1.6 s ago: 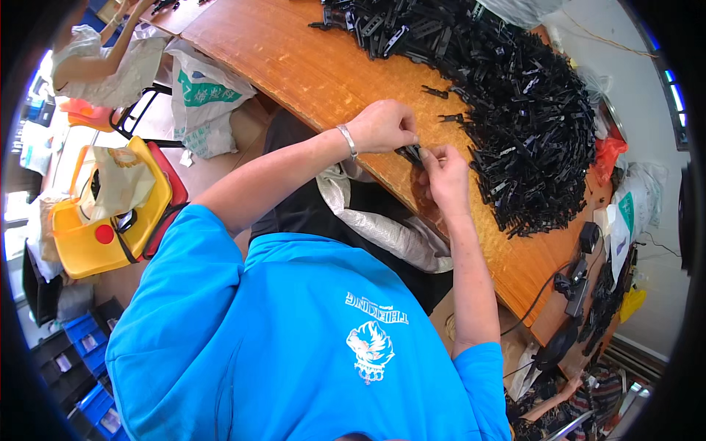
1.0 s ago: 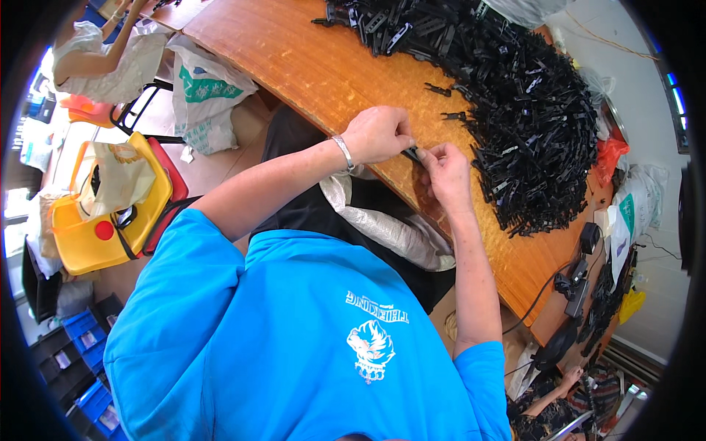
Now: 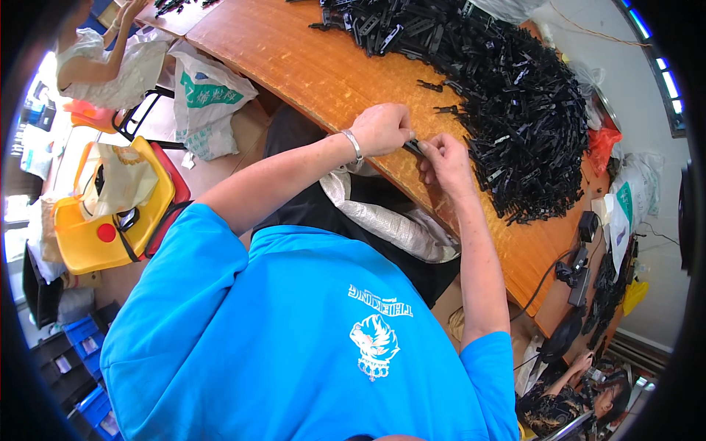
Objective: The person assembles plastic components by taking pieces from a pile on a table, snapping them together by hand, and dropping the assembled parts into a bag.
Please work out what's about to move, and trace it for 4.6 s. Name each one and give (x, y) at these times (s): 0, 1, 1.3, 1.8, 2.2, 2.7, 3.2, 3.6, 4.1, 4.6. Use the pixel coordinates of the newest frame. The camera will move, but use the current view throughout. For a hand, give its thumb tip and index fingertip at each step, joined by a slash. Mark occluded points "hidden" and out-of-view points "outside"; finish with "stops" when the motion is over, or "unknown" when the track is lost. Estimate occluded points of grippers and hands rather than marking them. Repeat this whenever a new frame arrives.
black plastic slotted strip: (415, 146) (413, 143) (413, 144) (414, 144) (414, 143) (391, 188) hidden hidden hidden hidden
black plastic forked clip: (413, 149) (412, 146) (412, 148) (413, 147) (413, 146) (393, 191) hidden hidden hidden hidden
black plastic forked clip: (447, 109) (447, 109) (447, 109) (447, 109) (447, 109) (447, 109) (444, 114) (415, 133) (413, 140) (413, 140)
black plastic slotted strip: hidden hidden hidden hidden hidden hidden hidden hidden (436, 80) (421, 137)
left hand: (408, 132)/(399, 129) (406, 135)/(395, 132) (407, 134)/(395, 132) (407, 135)/(395, 132) (406, 133)/(396, 132) (381, 194)/(379, 183) (361, 217)/(369, 207) (439, 90)/(442, 81) (429, 75)/(429, 71) (415, 127)/(414, 121)
right hand: (417, 142)/(426, 152) (416, 139)/(426, 146) (417, 139)/(427, 146) (417, 138)/(426, 146) (416, 141)/(430, 144) (407, 168)/(412, 178) (432, 112)/(446, 114) (427, 142)/(432, 140) (429, 136)/(435, 135) (428, 131)/(429, 139)

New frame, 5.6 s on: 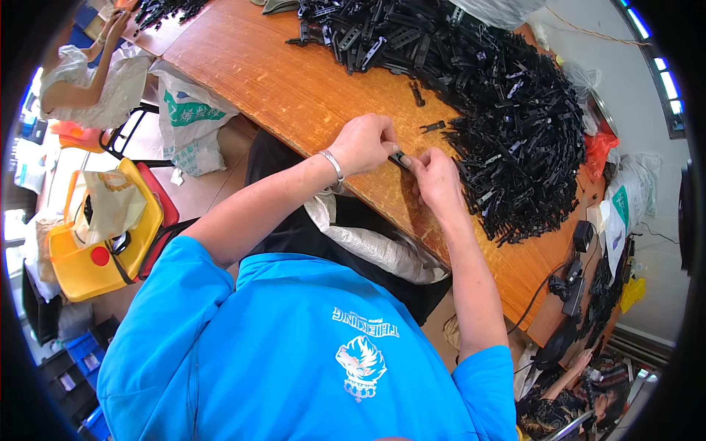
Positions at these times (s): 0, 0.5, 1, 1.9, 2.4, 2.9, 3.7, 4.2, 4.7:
black plastic forked clip: (432, 127) (432, 127) (432, 127) (432, 127) (432, 127) (432, 127) (437, 121) (385, 161) (381, 166)
left hand: (393, 147)/(386, 142) (392, 138)/(384, 134) (396, 138)/(391, 137) (393, 139)/(389, 133) (385, 146)/(379, 143) (385, 149)/(374, 145) (343, 210)/(347, 200) (415, 84)/(421, 80) (416, 85)/(421, 81)
right hand: (404, 158)/(419, 169) (406, 149)/(417, 161) (406, 143)/(418, 154) (408, 145)/(418, 157) (399, 151)/(413, 162) (397, 154)/(412, 163) (419, 121)/(437, 124) (395, 167)/(405, 161) (412, 157)/(418, 156)

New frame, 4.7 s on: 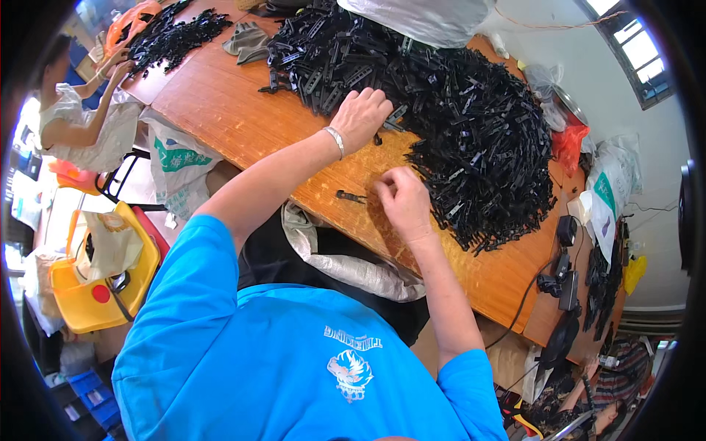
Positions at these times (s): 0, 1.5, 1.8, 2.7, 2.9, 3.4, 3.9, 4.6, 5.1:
black plastic slotted strip: (390, 119) (356, 193) (354, 192) (351, 194) (352, 193) (349, 203) hidden hidden hidden
black plastic forked clip: hidden hidden hidden hidden hidden hidden (428, 191) (396, 170) (386, 169)
left hand: (376, 117)/(380, 112) (344, 185)/(338, 185) (343, 185)/(337, 184) (338, 186)/(330, 184) (340, 185)/(332, 182) (340, 213)/(340, 200) (326, 247)/(326, 232) (307, 141)/(309, 126) (324, 142)/(331, 129)
right hand: (378, 185)/(384, 183) (364, 190)/(369, 194) (362, 190)/(369, 194) (355, 195)/(368, 199) (357, 195)/(369, 197) (354, 206)/(363, 201) (428, 197)/(435, 190) (401, 181)/(405, 171) (396, 176)/(398, 171)

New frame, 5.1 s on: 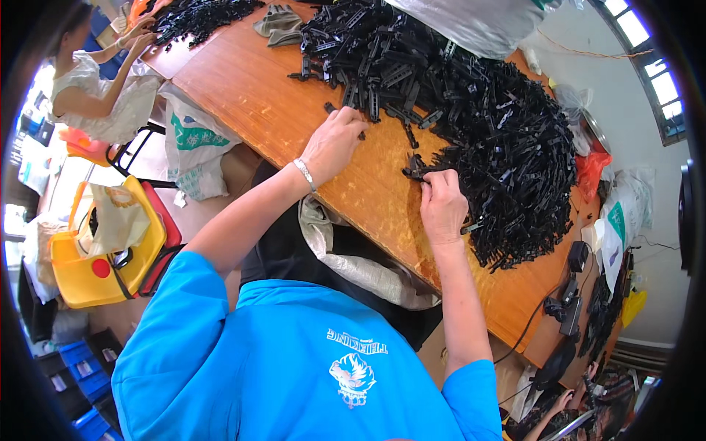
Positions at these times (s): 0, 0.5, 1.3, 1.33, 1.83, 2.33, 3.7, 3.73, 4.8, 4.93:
black plastic forked clip: (416, 174) (398, 195) (385, 196) (385, 196) (385, 198) (389, 199) (390, 209) (386, 212) hidden hidden
black plastic slotted strip: (360, 132) (364, 148) (402, 186) (405, 188) (397, 195) (391, 194) (388, 205) (384, 208) hidden hidden
black plastic slotted strip: (331, 109) (329, 117) (334, 137) (334, 137) (334, 137) (334, 137) (334, 137) (334, 137) (338, 143) (339, 141)
left hand: (354, 138)/(363, 125) (356, 144)/(364, 137) (392, 175)/(393, 168) (389, 177)/(391, 169) (376, 198)/(383, 177) (380, 186)/(374, 184) (380, 208)/(374, 196) (378, 212)/(374, 199) (328, 149)/(338, 136) (330, 142)/(339, 131)
right hand: (424, 182)/(427, 177) (408, 201)/(412, 199) (418, 191)/(420, 190) (422, 193)/(422, 192) (414, 202)/(412, 203) (402, 192)/(405, 195) (401, 206)/(408, 213) (399, 210)/(406, 217) (408, 200)/(399, 192) (399, 203)/(393, 195)

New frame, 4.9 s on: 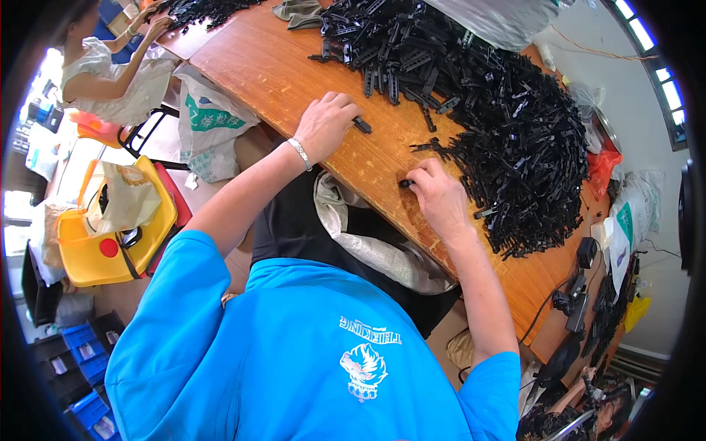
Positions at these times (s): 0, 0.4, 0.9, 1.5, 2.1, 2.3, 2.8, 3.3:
black plastic slotted strip: (357, 121) (401, 163) (412, 174) (410, 175) (415, 174) (412, 174) (412, 177) hidden
left hand: (349, 122)/(358, 111) (390, 162)/(393, 154) (405, 160)/(399, 159) (402, 161)/(393, 158) (407, 160)/(398, 156) (406, 161)/(397, 157) (404, 163)/(394, 161) (356, 219)/(350, 218)
right hand: (415, 184)/(411, 176) (414, 174)/(422, 162) (419, 170)/(423, 181) (416, 173)/(425, 181) (421, 171)/(424, 179) (419, 171)/(424, 180) (417, 174)/(428, 177) (407, 194)/(415, 199)

